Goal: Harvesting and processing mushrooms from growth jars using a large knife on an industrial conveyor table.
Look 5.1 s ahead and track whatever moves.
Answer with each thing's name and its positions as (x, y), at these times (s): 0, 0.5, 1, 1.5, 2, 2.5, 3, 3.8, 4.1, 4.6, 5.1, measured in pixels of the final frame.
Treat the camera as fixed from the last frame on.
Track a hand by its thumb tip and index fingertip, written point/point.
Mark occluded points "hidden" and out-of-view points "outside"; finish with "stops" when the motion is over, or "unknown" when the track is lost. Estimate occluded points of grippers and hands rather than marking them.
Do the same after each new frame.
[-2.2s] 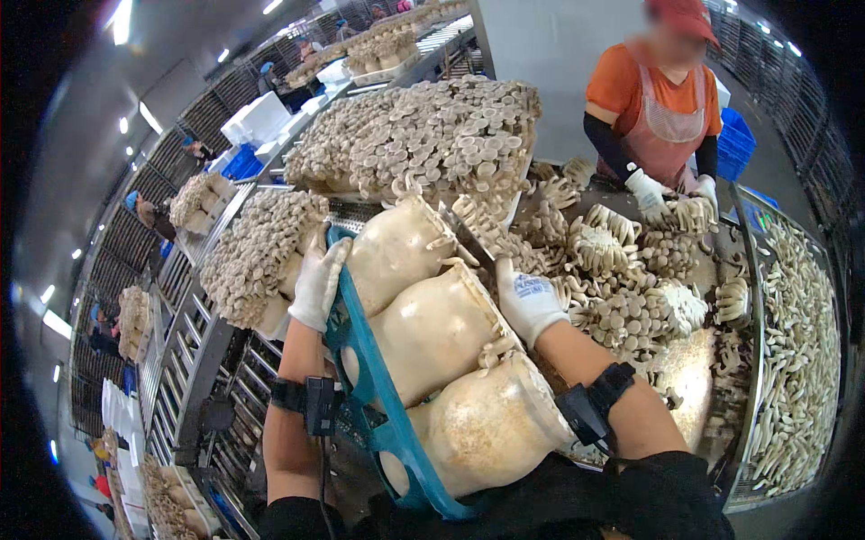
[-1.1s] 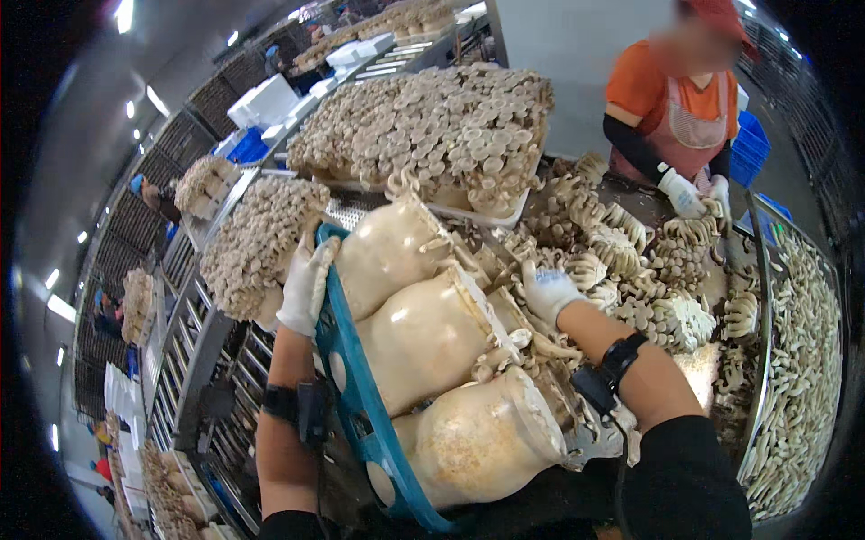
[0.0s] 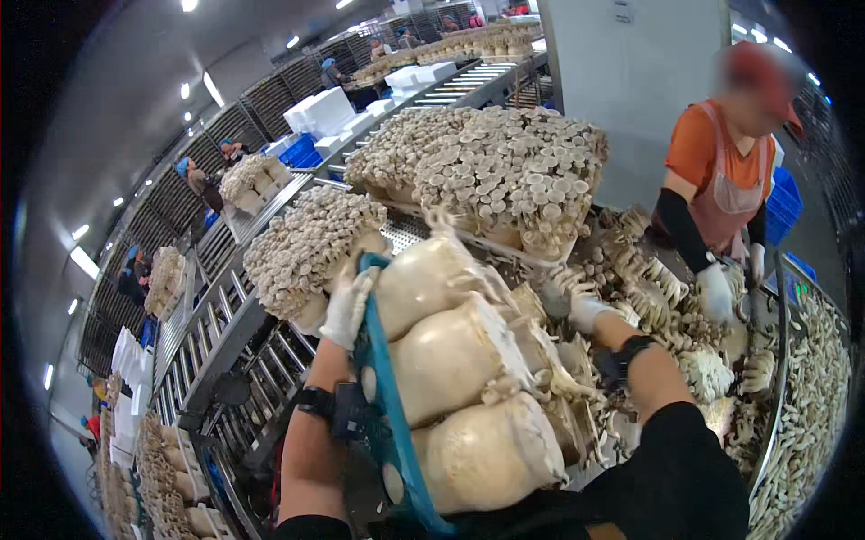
teal tray of growth jars: (446, 378) (463, 385) (473, 369) stops
cleaver with wooden handle: (554, 300) (674, 455) (655, 468) stops
left hand: (373, 271)/(365, 252) (355, 417)/(372, 401) (314, 355)/(319, 346) (364, 385)/(381, 339) (360, 350)/(370, 344) (402, 372)/(415, 359) (438, 372)/(451, 368) (544, 430)/(557, 425) outside (420, 385)/(436, 355) (436, 384)/(443, 343)
right hand: (576, 321)/(575, 311) (686, 490)/(691, 474) (425, 514)/(430, 507) (324, 459)/(339, 464) (512, 390)/(511, 342) (506, 360)/(493, 341) (519, 362)/(516, 341) outside outside (549, 486)/(561, 471) (450, 438)/(439, 400)

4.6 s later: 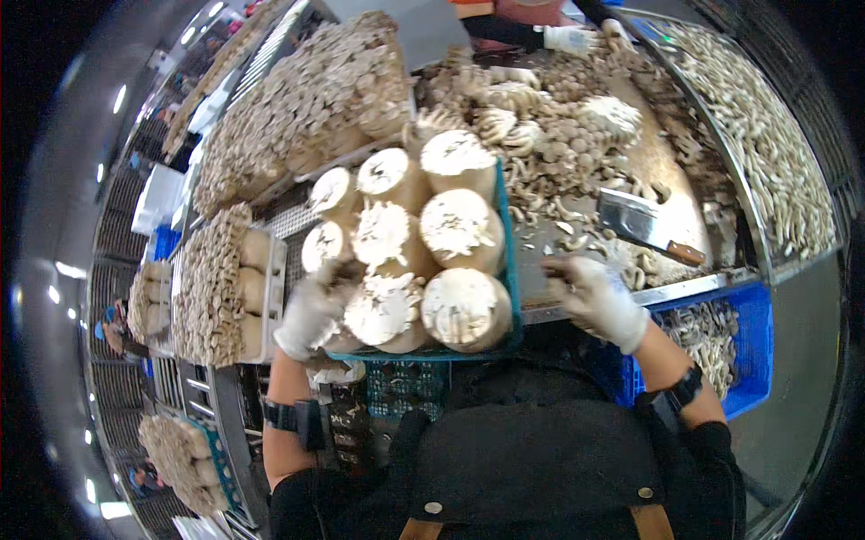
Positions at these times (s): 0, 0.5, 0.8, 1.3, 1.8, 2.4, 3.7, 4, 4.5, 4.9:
teal tray of growth jars: (406, 256) (406, 256) (406, 256) (406, 256) (406, 256) (406, 256) (428, 285) (381, 358) (371, 437) (321, 426)
left hand: (360, 286)/(356, 252) (380, 282)/(362, 247) (399, 263)/(404, 239) (339, 302)/(344, 285) (338, 317)/(340, 307) (627, 300)/(630, 243) (402, 373)/(398, 371) (402, 417)/(398, 419) (404, 475)/(408, 477) (348, 459)/(355, 453)
right hand: (558, 285)/(555, 264) (434, 322)/(396, 295) (410, 342)/(405, 329) (409, 242)/(413, 240) (513, 168)/(510, 157) (722, 308)/(731, 273) (516, 157)/(506, 169) (396, 226)/(393, 242) (385, 340)/(394, 348) (336, 333)/(343, 339)

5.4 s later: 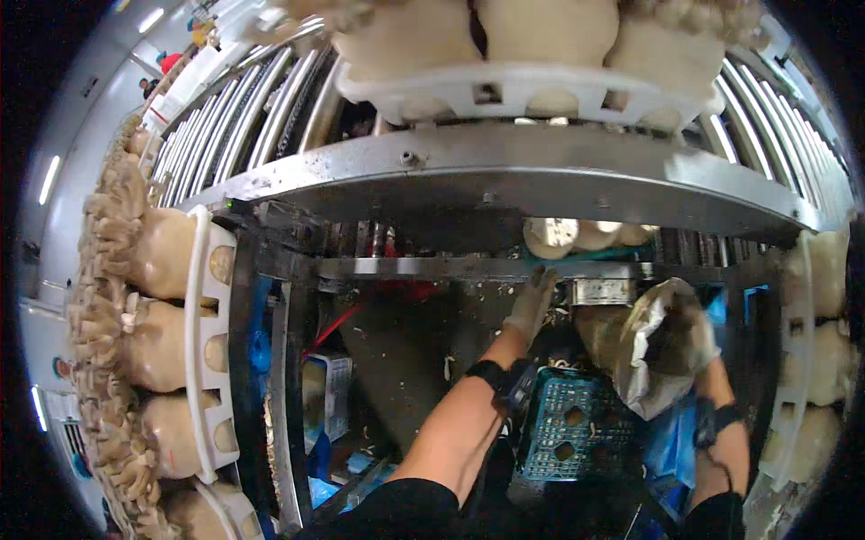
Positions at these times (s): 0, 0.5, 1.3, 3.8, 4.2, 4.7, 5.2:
left hand: (551, 301)/(551, 276) (453, 502)/(456, 491) outside (802, 454)/(801, 452) (749, 513)/(740, 517) (750, 533)/(748, 530) unknown
right hand: (694, 313)/(680, 305) outside outside outside outside outside outside

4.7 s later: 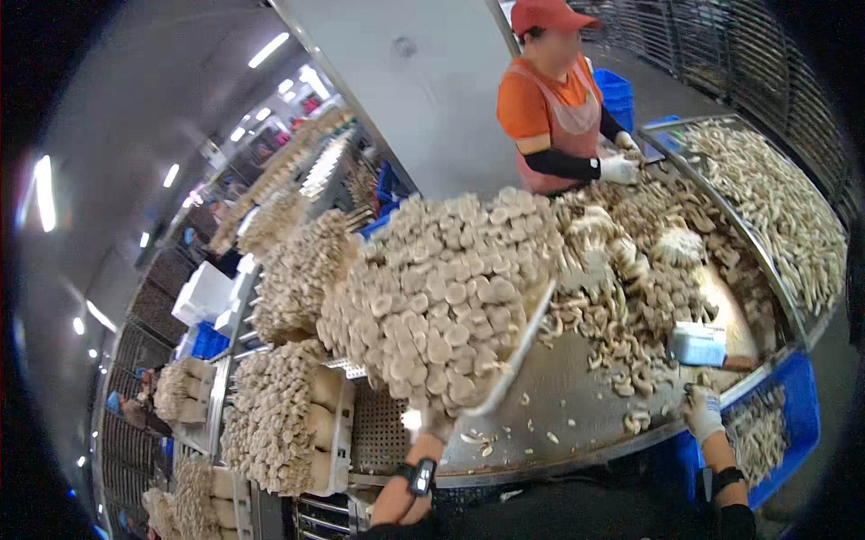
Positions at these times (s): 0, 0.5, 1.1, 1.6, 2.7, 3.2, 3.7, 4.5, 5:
cleaver with wooden handle: (704, 347) (689, 341) (696, 309) (487, 327) (520, 307) (516, 322) hidden hidden (420, 271)
white tray of growth jars: (446, 308) (406, 377) (439, 336) (432, 335) (438, 346) (438, 346) (438, 346) (409, 358) (406, 350)
oyster mushroom cluster: hidden hidden (524, 282) (514, 278) (535, 261) (555, 263) (597, 254) hidden hidden
left hand: (430, 393)/(440, 385) (314, 447)/(302, 425) (413, 340)/(397, 333) (410, 332)/(407, 315) (520, 258)/(525, 200) (576, 247)/(573, 195) (585, 282)/(586, 256) (398, 408)/(388, 406) (372, 306)/(346, 288)
right hand: (684, 400)/(688, 392) (720, 351)/(718, 336) (729, 365)/(729, 342) (548, 376)/(542, 343) (571, 348)/(567, 337) (557, 363)/(553, 357) (579, 367)/(574, 358) (575, 358)/(573, 352) (495, 309)/(494, 291)

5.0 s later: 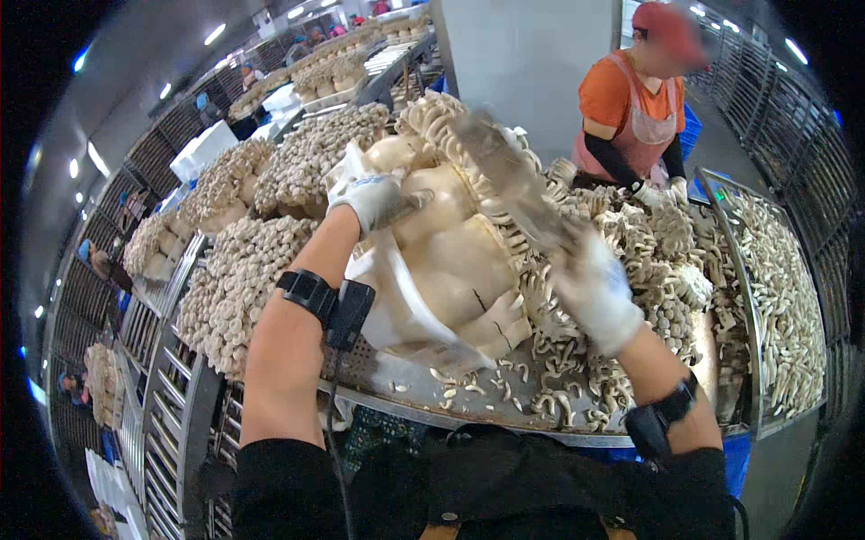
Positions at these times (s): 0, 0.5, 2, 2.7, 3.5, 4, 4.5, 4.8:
cleaver with wooden handle: (511, 182) (474, 161) hidden hidden (494, 270) (510, 266) (525, 262) (486, 269)
white tray of growth jars: (426, 256) (438, 254) (389, 296) (396, 289) (394, 301) (390, 303) (393, 293) (391, 286)
left hand: (427, 196)/(404, 169) (423, 208)/(402, 192) (328, 245)/(343, 236) (356, 268)/(358, 272) (404, 254)/(385, 208) (400, 270)/(381, 218) (381, 244)/(364, 213) (365, 228)/(349, 209)
right hand: (562, 254)/(567, 237) (513, 203)/(516, 184) (483, 277)/(483, 274) (497, 293)/(487, 288) (523, 301)/(523, 289) (491, 307)/(492, 309) (552, 274)/(554, 272) (520, 288)/(522, 281)

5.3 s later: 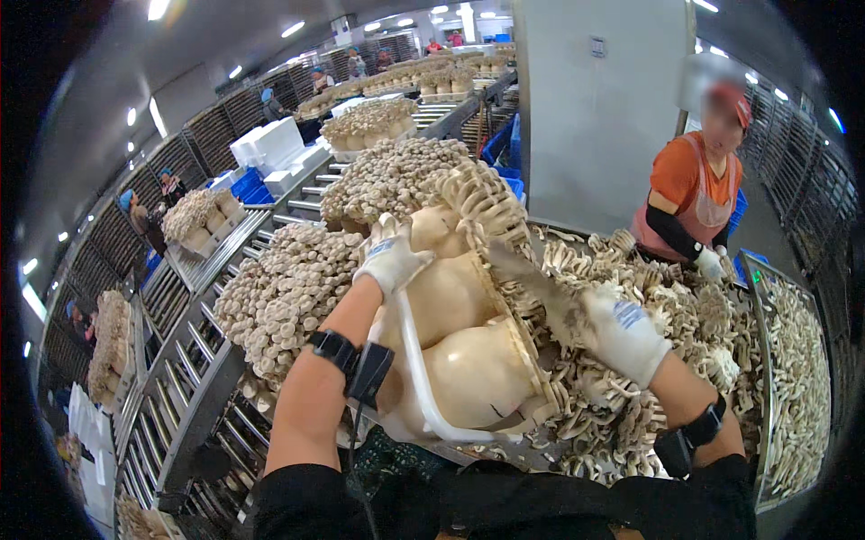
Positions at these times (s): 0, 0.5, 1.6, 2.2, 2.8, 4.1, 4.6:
cleaver with wooden handle: (530, 281) (460, 197) hidden (496, 248) (517, 278) hidden (734, 383)
white tray of growth jars: (453, 324) (451, 326) (450, 331) (446, 332) (438, 342) (446, 336) (400, 392)
left hand: (430, 248)/(407, 217) (398, 239)/(398, 227) (418, 244)/(429, 232) (405, 249)/(412, 234) (392, 255)/(402, 241) (400, 258)/(405, 240) (287, 379)/(281, 364)
right hand: (583, 315)/(587, 309) (491, 222)/(490, 205) (511, 240)/(516, 231) (518, 270)/(519, 261) (545, 295)/(544, 287) (527, 315)/(529, 312) (738, 419)/(742, 405)

